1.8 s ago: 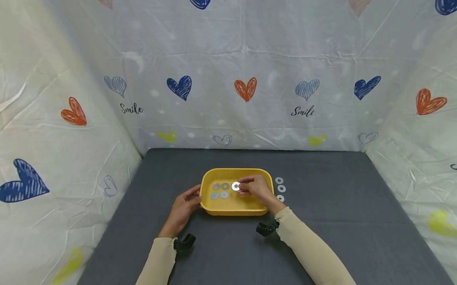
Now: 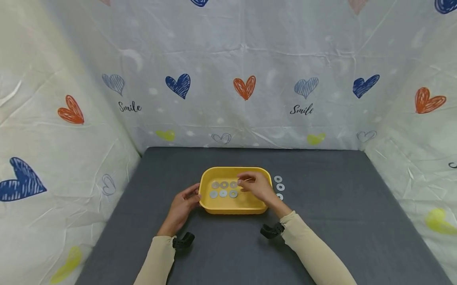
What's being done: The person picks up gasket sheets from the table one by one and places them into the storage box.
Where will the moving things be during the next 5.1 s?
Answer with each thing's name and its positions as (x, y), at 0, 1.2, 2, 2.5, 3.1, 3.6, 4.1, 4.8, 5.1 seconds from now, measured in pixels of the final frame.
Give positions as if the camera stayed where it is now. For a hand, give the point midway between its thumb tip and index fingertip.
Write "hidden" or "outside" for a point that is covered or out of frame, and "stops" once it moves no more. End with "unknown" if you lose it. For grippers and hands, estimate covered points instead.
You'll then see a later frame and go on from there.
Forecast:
right hand: (224, 178) (259, 175) (268, 172) (267, 173) (264, 176) (264, 177) (264, 178) (268, 174) (268, 174)

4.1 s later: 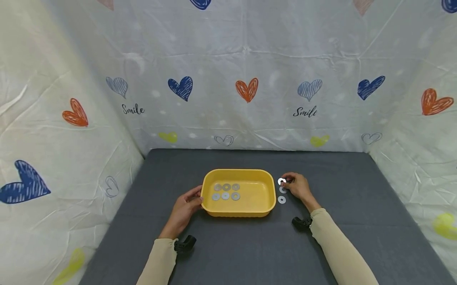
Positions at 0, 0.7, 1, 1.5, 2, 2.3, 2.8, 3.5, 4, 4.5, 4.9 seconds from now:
silver metal washer: (281, 181) (285, 180) (285, 180) (283, 184) (280, 184) (279, 184) (274, 184) (264, 180) (252, 179) (244, 185) (244, 187)
right hand: (267, 180) (271, 176) (270, 176) (269, 180) (266, 180) (265, 179) (260, 179) (251, 177) (240, 175) (231, 182) (231, 182)

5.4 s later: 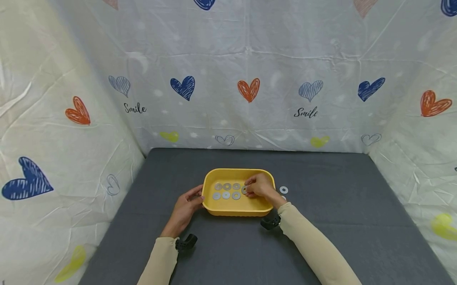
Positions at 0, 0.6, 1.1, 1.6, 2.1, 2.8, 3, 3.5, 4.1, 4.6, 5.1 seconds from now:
right hand: (232, 186) (233, 184) (236, 179) (242, 180) (257, 181) (271, 183) (271, 183) (270, 184) (269, 187) (270, 188) (274, 186)

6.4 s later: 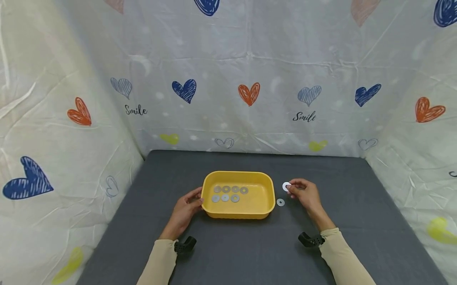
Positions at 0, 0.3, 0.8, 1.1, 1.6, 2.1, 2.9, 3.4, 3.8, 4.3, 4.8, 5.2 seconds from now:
silver metal washer: (286, 186) (285, 184) (277, 183) (270, 182) (256, 184) (243, 187) (226, 198) (226, 204) stops
right hand: (273, 184) (272, 181) (263, 179) (257, 178) (244, 180) (231, 183) (215, 193) (215, 199) (215, 199) (221, 188) (237, 186) (253, 187)

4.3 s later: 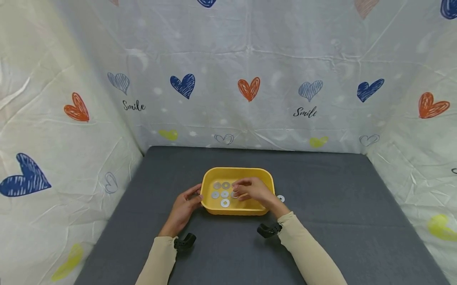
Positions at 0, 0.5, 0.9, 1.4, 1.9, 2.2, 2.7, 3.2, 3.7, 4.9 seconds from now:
silver metal washer: (281, 199) (281, 199) (281, 199) (281, 199) (281, 199) (281, 199) (281, 199) (282, 198) (285, 199) (278, 189)
right hand: (221, 185) (237, 183) (253, 184) (266, 186) (270, 188) (269, 189) (268, 194) (267, 195) (271, 195) (263, 185)

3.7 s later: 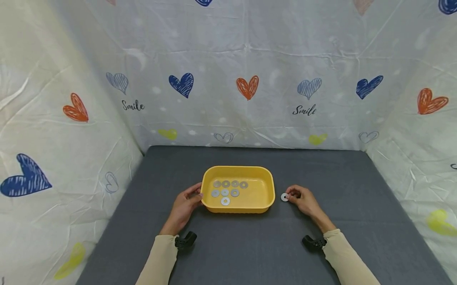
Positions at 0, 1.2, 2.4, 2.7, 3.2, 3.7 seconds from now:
silver metal washer: (285, 197) (277, 187) (250, 184) (244, 188) (237, 194) (236, 200)
right hand: (271, 193) (263, 184) (237, 181) (233, 184) (226, 190) (225, 195)

